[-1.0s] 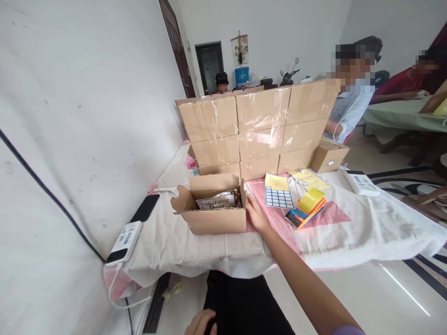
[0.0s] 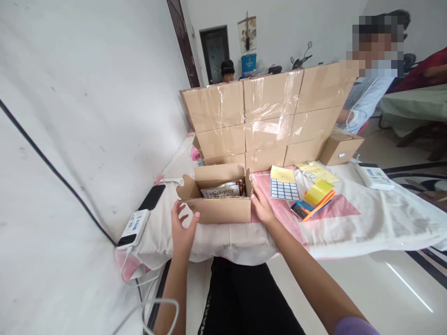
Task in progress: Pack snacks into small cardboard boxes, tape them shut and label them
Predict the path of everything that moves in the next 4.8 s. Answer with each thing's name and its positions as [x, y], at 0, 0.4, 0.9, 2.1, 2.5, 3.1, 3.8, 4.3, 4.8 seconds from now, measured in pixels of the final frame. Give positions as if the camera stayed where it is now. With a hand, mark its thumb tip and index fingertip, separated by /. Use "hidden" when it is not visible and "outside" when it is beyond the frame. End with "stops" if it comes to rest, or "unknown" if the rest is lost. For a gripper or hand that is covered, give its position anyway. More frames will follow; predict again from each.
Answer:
small cardboard box: [219, 199] [222, 203] [223, 205] hidden [218, 200] [215, 202] [214, 201] [226, 201] [301, 230]
small blue-edged label sticker: hidden hidden hidden hidden [325, 155] [251, 205] [252, 206] hidden hidden
left hand: [195, 213]/[180, 201] [191, 202]/[194, 197] [195, 200]/[181, 188] unknown
right hand: [249, 194]/[248, 179] [257, 196]/[243, 187] [248, 186]/[245, 168] [316, 170]/[320, 172] [323, 155]/[325, 156] [252, 204]/[252, 207] [252, 215]/[260, 195] [236, 241]/[236, 196] [329, 280]/[341, 226]

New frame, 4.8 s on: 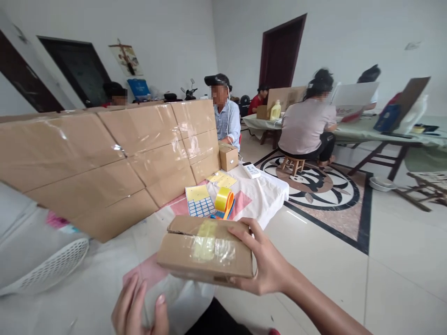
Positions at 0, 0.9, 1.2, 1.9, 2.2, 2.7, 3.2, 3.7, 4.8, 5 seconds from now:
small cardboard box: [207, 251] [163, 261] [166, 259] [175, 266] [154, 252] [125, 246] [118, 250] stops
right hand: [235, 284]/[228, 228] [190, 284]/[185, 240] [190, 285]/[188, 243] [203, 297]/[194, 253] [222, 217]/[224, 203] [221, 202]/[221, 211] [227, 200]/[227, 211] stops

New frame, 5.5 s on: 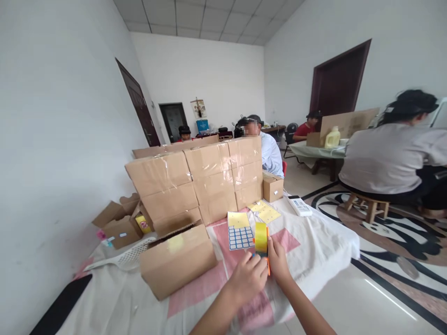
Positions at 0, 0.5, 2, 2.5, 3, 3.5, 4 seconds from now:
orange tape dispenser with yellow tape roll: [261, 246] [260, 248] [259, 249] [261, 251] [259, 253] stops
strip of clear tape: hidden hidden [258, 277] [259, 281] [260, 287] [258, 286] [256, 286]
left hand: [264, 268]/[264, 273] [255, 270]/[252, 265] [260, 276]/[259, 296] unknown

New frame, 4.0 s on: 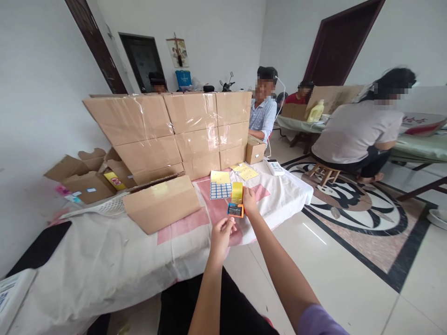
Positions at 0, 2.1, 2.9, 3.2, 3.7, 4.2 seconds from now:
strip of clear tape: [233, 219] hidden [173, 182] [167, 187] [166, 188] hidden
right hand: [244, 187]/[241, 193] [242, 196]/[241, 196] [176, 180]/[177, 187] [171, 183]/[169, 189] [169, 189]/[169, 190] unknown

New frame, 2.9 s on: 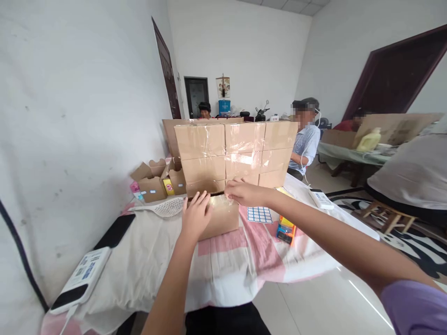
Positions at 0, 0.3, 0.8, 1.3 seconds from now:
strip of clear tape: [228, 198] [218, 201] [214, 202] hidden
left hand: [210, 205]/[212, 194] [212, 216]/[212, 204] stops
right hand: [231, 197]/[231, 203] [222, 198]/[219, 204] [216, 203]/[216, 204] unknown

